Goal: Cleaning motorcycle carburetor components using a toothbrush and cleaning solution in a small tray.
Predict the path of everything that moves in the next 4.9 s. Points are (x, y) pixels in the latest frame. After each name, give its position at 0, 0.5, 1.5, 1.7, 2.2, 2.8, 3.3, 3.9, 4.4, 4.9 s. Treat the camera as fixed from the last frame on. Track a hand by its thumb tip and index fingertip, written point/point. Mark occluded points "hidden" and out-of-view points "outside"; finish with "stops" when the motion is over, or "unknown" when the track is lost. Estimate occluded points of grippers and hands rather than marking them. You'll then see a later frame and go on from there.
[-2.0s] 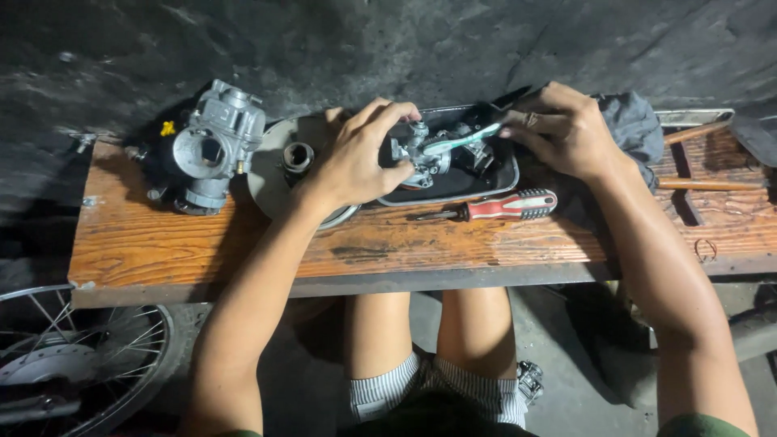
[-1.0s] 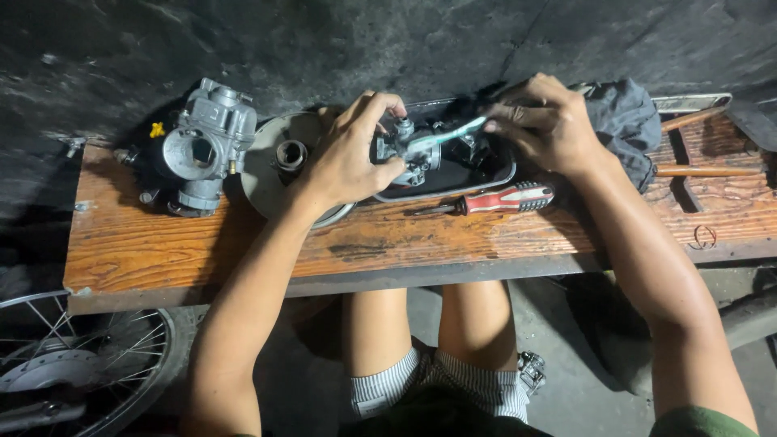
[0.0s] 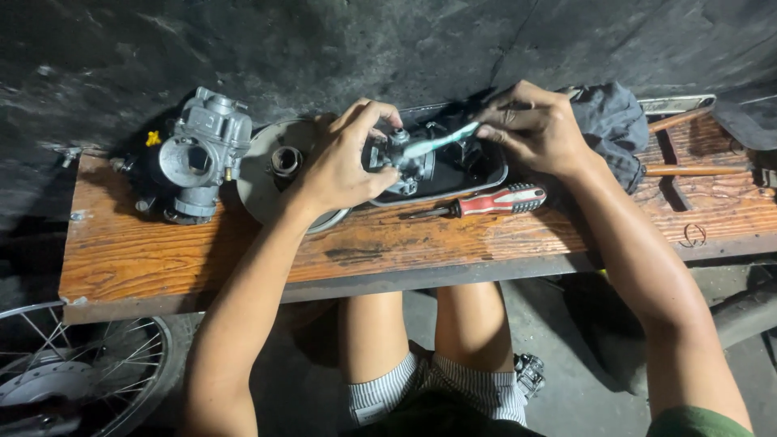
green and white toothbrush: (461, 134) (466, 124) (458, 133) (469, 128) (469, 124) (477, 120) (469, 144) (471, 148) (477, 134) (465, 153)
left hand: (390, 172)/(397, 131) (387, 171)/(395, 131) (410, 180)/(410, 131) (405, 180)/(407, 131) (397, 183)/(401, 138) (400, 187)/(401, 132) (399, 178)/(409, 126) (401, 167)/(407, 124) (392, 168)/(397, 133) (394, 165)/(397, 131)
right hand: (479, 134)/(477, 118) (485, 125)/(485, 113) (477, 134)/(479, 117) (493, 125)/(492, 112) (492, 122)/(492, 108) (500, 117)/(502, 106) (491, 137)/(497, 127) (489, 143)/(498, 136) (502, 126)/(511, 121) (485, 147)/(498, 138)

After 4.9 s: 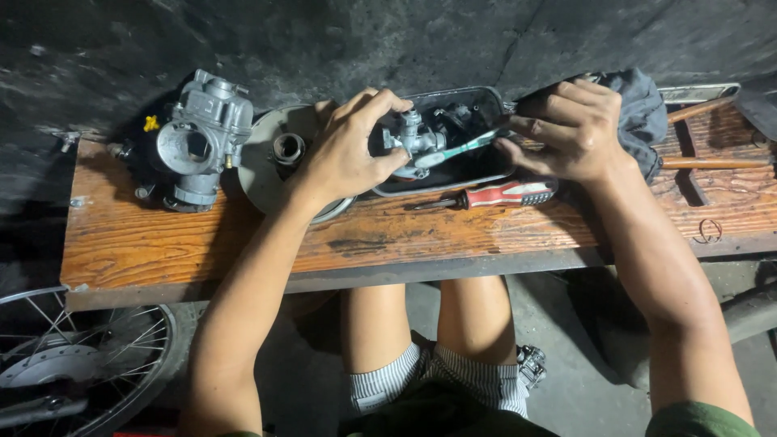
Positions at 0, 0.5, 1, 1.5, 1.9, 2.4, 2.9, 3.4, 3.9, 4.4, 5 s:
green and white toothbrush: (476, 142) (460, 154) (480, 153) (481, 140) (477, 132) (470, 140) (477, 138) (475, 130) (480, 124) (489, 135) (485, 134)
left hand: (402, 155)/(406, 119) (410, 150)/(418, 113) (398, 143)/(410, 106) (398, 143)/(408, 106) (398, 144)/(410, 108) (408, 143)/(418, 103) (409, 142)/(418, 101) (406, 143)/(417, 100) (401, 141)/(415, 101) (393, 142)/(407, 101) (390, 142)/(418, 111)
right hand: (497, 137)/(512, 127) (481, 152)/(492, 146) (495, 148)/(534, 148) (504, 133)/(525, 129) (503, 127)/(527, 123) (497, 136)/(514, 129) (494, 131)/(499, 127) (501, 128)/(541, 136) (498, 124)/(530, 121) (512, 132)/(551, 129) (509, 128)/(535, 130)

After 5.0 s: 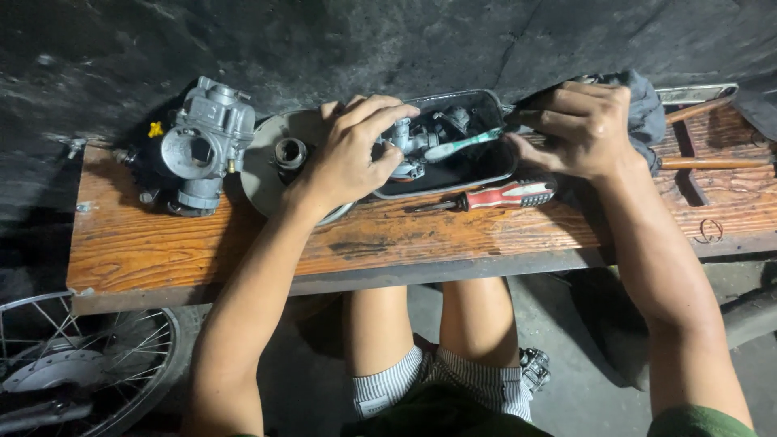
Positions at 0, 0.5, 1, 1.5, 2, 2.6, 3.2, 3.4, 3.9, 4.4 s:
green and white toothbrush: (483, 137) (486, 127) (482, 113) (496, 100) (494, 106) (489, 112) (479, 131) (481, 130) (475, 139) (492, 118)
left hand: (390, 146)/(416, 115) (398, 154)/(415, 123) (430, 180)/(418, 133) (431, 166)/(421, 134) (412, 171)/(406, 139) (410, 167)/(411, 131) (403, 158)/(423, 124) (419, 186)/(425, 119) (418, 188)/(427, 123) (406, 179)/(424, 122)
right hand: (507, 131)/(534, 133) (515, 123)/(528, 118) (508, 113)/(539, 128) (519, 102)/(527, 99) (519, 107)/(528, 103) (512, 113)/(525, 107) (491, 136)/(504, 116) (495, 134)/(507, 113) (495, 137)/(512, 123) (514, 115)/(534, 106)

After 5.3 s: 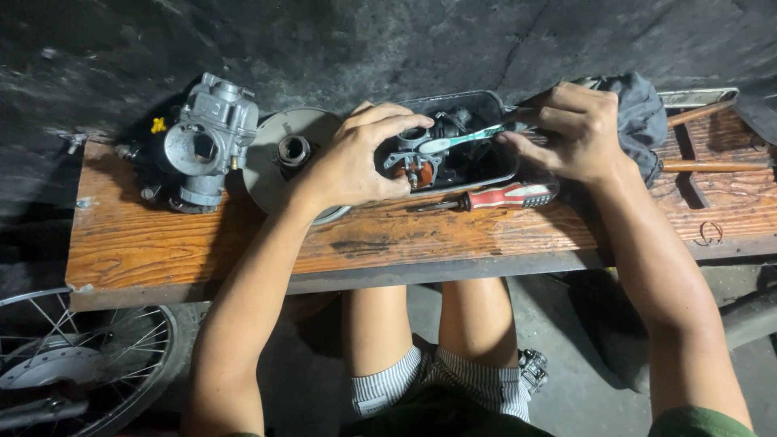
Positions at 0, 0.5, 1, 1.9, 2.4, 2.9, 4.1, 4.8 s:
green and white toothbrush: (480, 135) (484, 138) (491, 137) (493, 118) (470, 131) (467, 134) (475, 129) (467, 134)
left hand: (406, 180)/(431, 126) (404, 184)/(429, 122) (410, 181)/(435, 129) (388, 171)/(424, 128) (388, 171)/(424, 126) (394, 172)/(423, 126) (412, 178)/(392, 127) (415, 178)/(395, 125)
right hand: (501, 134)/(543, 139) (511, 140)/(547, 136) (513, 135)/(544, 128) (519, 115)/(520, 102) (502, 118)/(487, 115) (500, 125)/(484, 120) (501, 126)/(504, 116) (495, 140)/(494, 135)

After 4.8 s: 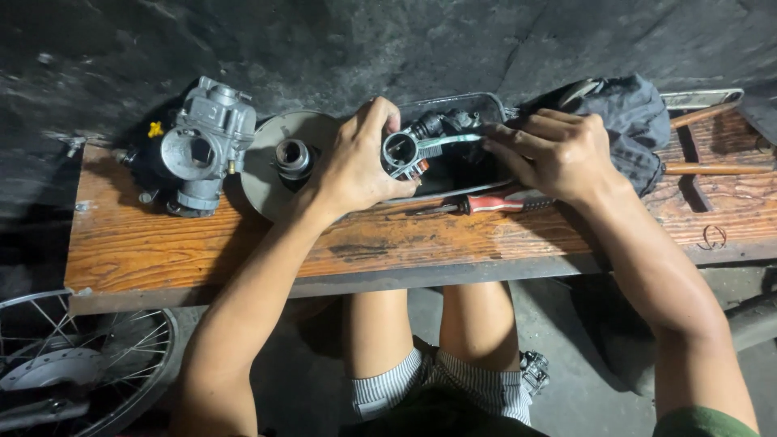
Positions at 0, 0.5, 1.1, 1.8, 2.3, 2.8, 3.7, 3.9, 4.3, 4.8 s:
green and white toothbrush: (466, 138) (465, 138) (462, 141) (453, 164) (436, 178) (436, 168) (505, 87) (499, 69) (481, 104) (478, 123)
left hand: (414, 182)/(394, 128) (413, 184)/(395, 131) (416, 182)/(394, 130) (429, 171)/(402, 125) (430, 174)/(399, 127) (427, 172)/(398, 123) (422, 173)/(410, 122) (419, 172)/(408, 107) (408, 159)/(420, 110) (416, 172)/(421, 107)
right hand: (494, 144)/(494, 139) (497, 140)/(498, 137) (496, 150)/(491, 144) (480, 237)/(468, 176) (453, 255)/(447, 196) (442, 226)/(448, 181) (541, 112)/(542, 85) (517, 89)/(525, 56) (493, 105)/(522, 95) (483, 113)/(531, 105)

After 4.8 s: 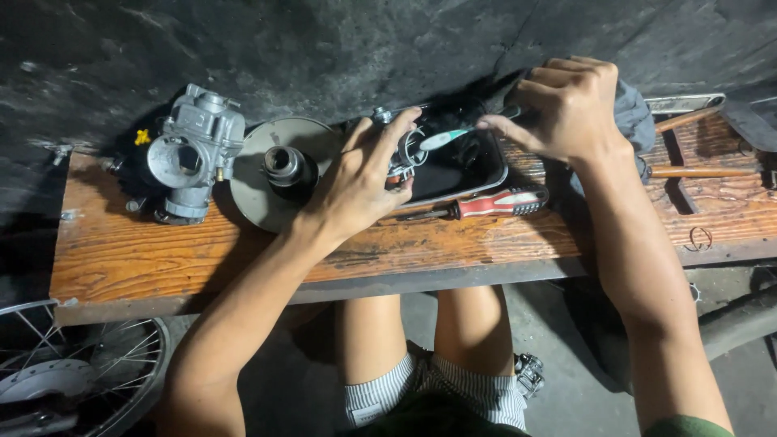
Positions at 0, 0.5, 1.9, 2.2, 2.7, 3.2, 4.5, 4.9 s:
green and white toothbrush: (467, 130) (454, 130) (480, 103) (466, 144) (460, 167) (498, 112) (448, 137) (451, 135)
left hand: (407, 178)/(411, 114) (407, 176)/(401, 100) (415, 161)/(386, 96) (419, 168)/(400, 114) (418, 177)/(398, 133) (418, 182)/(393, 127) (420, 179)/(392, 108) (412, 170)/(393, 107)
right hand: (473, 119)/(519, 111) (459, 130)/(531, 122) (470, 132)/(490, 113) (452, 163)/(465, 153) (464, 154)/(478, 151) (488, 114)/(490, 93) (471, 138)/(507, 141) (470, 134)/(495, 146)

